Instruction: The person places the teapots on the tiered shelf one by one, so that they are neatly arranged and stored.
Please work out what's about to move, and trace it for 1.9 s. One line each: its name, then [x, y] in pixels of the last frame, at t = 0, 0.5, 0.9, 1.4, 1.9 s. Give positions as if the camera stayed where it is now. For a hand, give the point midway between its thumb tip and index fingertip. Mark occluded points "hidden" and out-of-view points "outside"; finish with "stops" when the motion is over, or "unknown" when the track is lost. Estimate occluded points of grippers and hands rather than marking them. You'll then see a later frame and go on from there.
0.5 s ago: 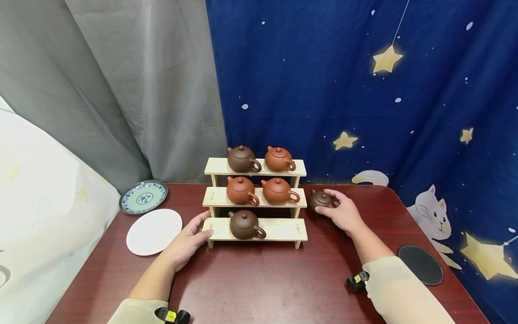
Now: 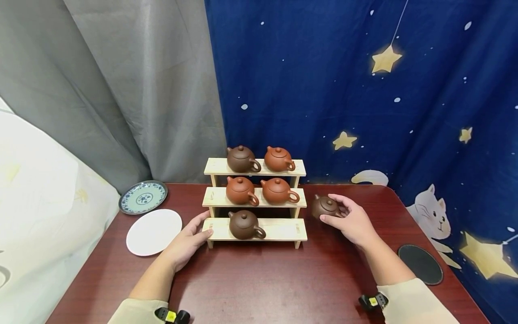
dark brown clay teapot: [326, 208] [310, 218] [291, 224] [280, 225] [280, 225]
right hand: [320, 206] [305, 217] [286, 223] [275, 224] [275, 224]

